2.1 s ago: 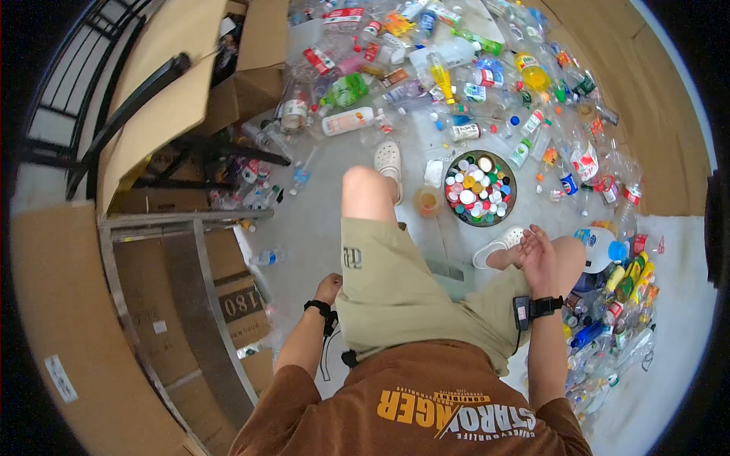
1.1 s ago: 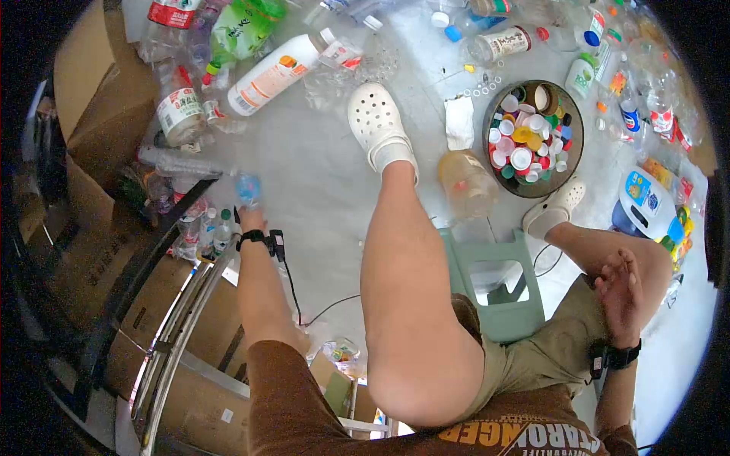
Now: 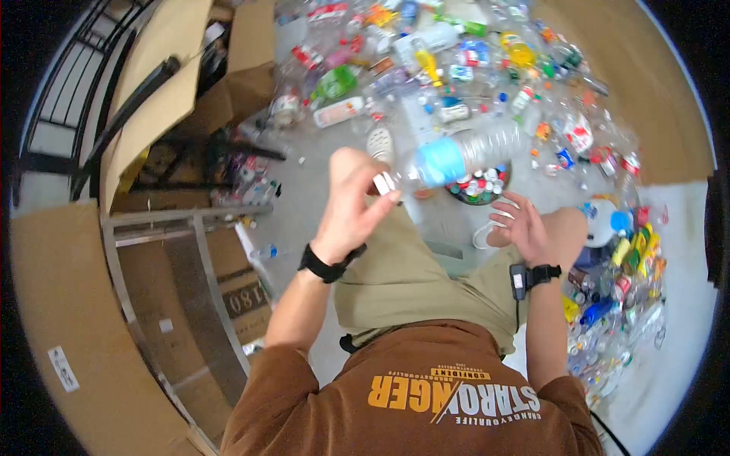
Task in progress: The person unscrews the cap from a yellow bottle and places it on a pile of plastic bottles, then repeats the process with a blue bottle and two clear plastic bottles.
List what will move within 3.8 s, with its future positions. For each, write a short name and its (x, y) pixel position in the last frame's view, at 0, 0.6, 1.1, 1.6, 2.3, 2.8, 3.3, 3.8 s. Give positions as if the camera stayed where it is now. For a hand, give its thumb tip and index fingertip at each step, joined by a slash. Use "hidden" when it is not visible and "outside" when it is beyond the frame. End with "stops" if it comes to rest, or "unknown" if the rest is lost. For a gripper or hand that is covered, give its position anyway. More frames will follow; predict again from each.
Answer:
clear water bottle with blue label: (459, 156) (497, 214) (485, 213) (483, 205) (478, 206) (480, 208) (477, 206) (475, 203)
white bottle cap: (381, 184) (449, 197) (436, 196) (438, 180) (437, 171) (439, 175) (431, 177) hidden
left hand: (396, 194)/(386, 177) (452, 208)/(454, 187) (437, 212)/(445, 188) (440, 191)/(444, 176) (438, 176)/(445, 172) (438, 185)/(444, 176) (437, 172)/(441, 174) (436, 170)/(430, 180)
right hand: (529, 197)/(505, 194) (542, 218)/(526, 212) (530, 209)/(512, 207) (523, 213)/(509, 213) (511, 214)/(501, 217) (514, 213)/(500, 220) (513, 212)/(502, 217) (514, 211)/(497, 221)

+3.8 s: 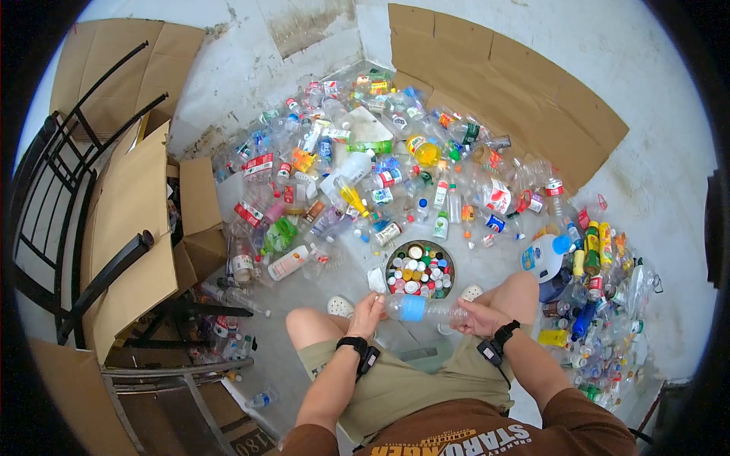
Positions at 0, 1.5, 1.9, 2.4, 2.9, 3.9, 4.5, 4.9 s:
clear water bottle with blue label: (424, 309) (418, 304) (419, 308) (419, 309) (418, 303) (428, 316) (427, 328) (428, 324)
left hand: (382, 297)/(381, 306) (374, 290)/(375, 302) (375, 291)/(377, 299) (373, 293)/(374, 302) (370, 297)/(368, 301) (363, 310)/(366, 315) (362, 328)/(360, 327) (350, 320)/(357, 322)
right hand: (460, 299)/(449, 313) (455, 298)/(447, 299) (454, 296)/(444, 309) (452, 303)/(449, 306) (467, 288)/(446, 307) (479, 312)/(465, 294) (481, 319)/(466, 308) (469, 342)/(468, 299)

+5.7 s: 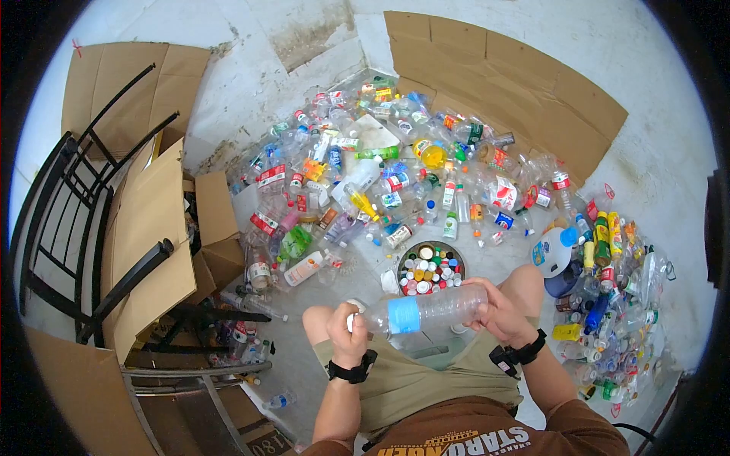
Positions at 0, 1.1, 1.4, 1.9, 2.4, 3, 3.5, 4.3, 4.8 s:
right hand: (479, 308)/(464, 288) (484, 301)/(463, 283) (480, 307)/(461, 287) (477, 302)/(459, 288) (481, 302)/(460, 283) (474, 304)/(459, 284) (469, 316)/(458, 284) (478, 322)/(470, 286) (476, 334)/(467, 300)

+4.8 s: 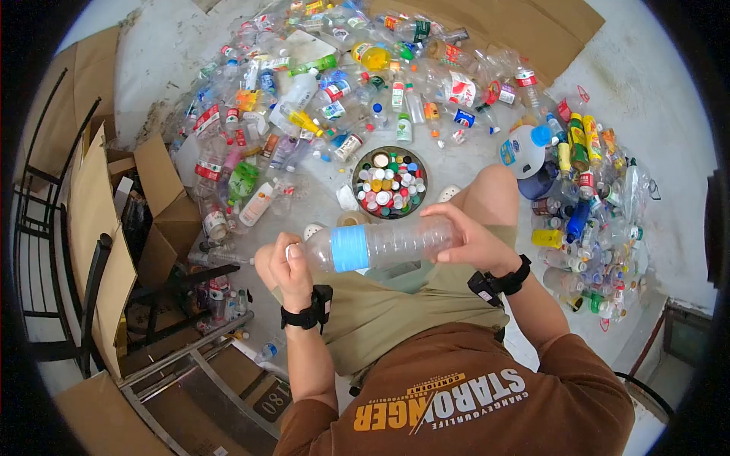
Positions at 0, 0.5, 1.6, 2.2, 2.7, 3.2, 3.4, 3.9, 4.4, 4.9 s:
clear water bottle with blue label: (378, 244) (433, 189) (382, 222) (466, 216) (618, 190) (615, 192) (613, 190) (612, 189) (611, 188) hidden
left hand: (293, 242)/(300, 245) (313, 218)/(330, 226) (389, 247)/(368, 207) (394, 244)/(388, 197) (365, 237)/(349, 208) (390, 231)/(374, 203) (398, 232)/(384, 204) (401, 231)/(391, 202) (394, 234)/(385, 204) (301, 275)/(279, 251)
right hand: (440, 260)/(424, 216) (479, 234)/(480, 187) (425, 255)/(431, 201) (472, 229)/(473, 207) (613, 218)/(616, 222) (610, 208)/(612, 215) (611, 206)/(607, 210) (610, 207)/(603, 207) (596, 212)/(587, 213) (500, 160)/(481, 159)

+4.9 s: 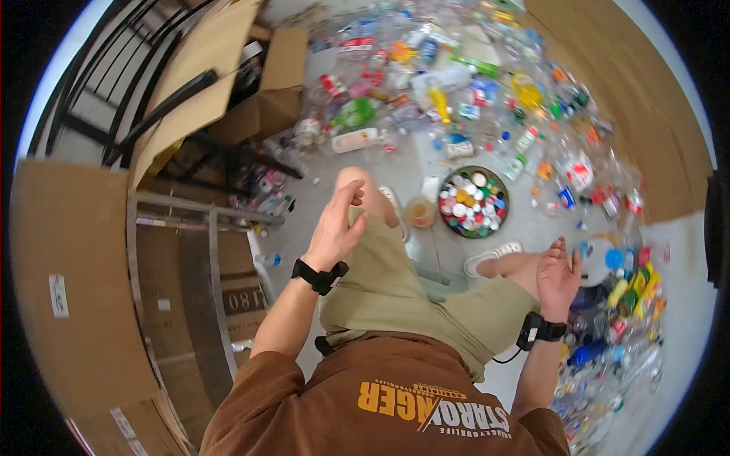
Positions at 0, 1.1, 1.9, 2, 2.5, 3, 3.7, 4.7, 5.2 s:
clear unlabeled bottle with white cap: (299, 164) (299, 164) (299, 164) (299, 164) (298, 161) (310, 168) (414, 232) (461, 230) (459, 234)
left hand: (363, 215)/(361, 183) (335, 282)/(333, 278) (338, 265)/(335, 260) (338, 238)/(336, 231) (319, 186)/(313, 177) (320, 181)/(314, 176) (388, 240)/(388, 217) (422, 202)/(425, 204) (424, 211)/(428, 207)
right hand: (576, 250)/(563, 237) (525, 233)/(517, 233) (518, 230)/(511, 227) (517, 222)/(508, 221) (467, 160)/(463, 165) (468, 175)/(464, 177) (510, 222)/(475, 231) (502, 249)/(496, 238) (500, 252)/(498, 241)

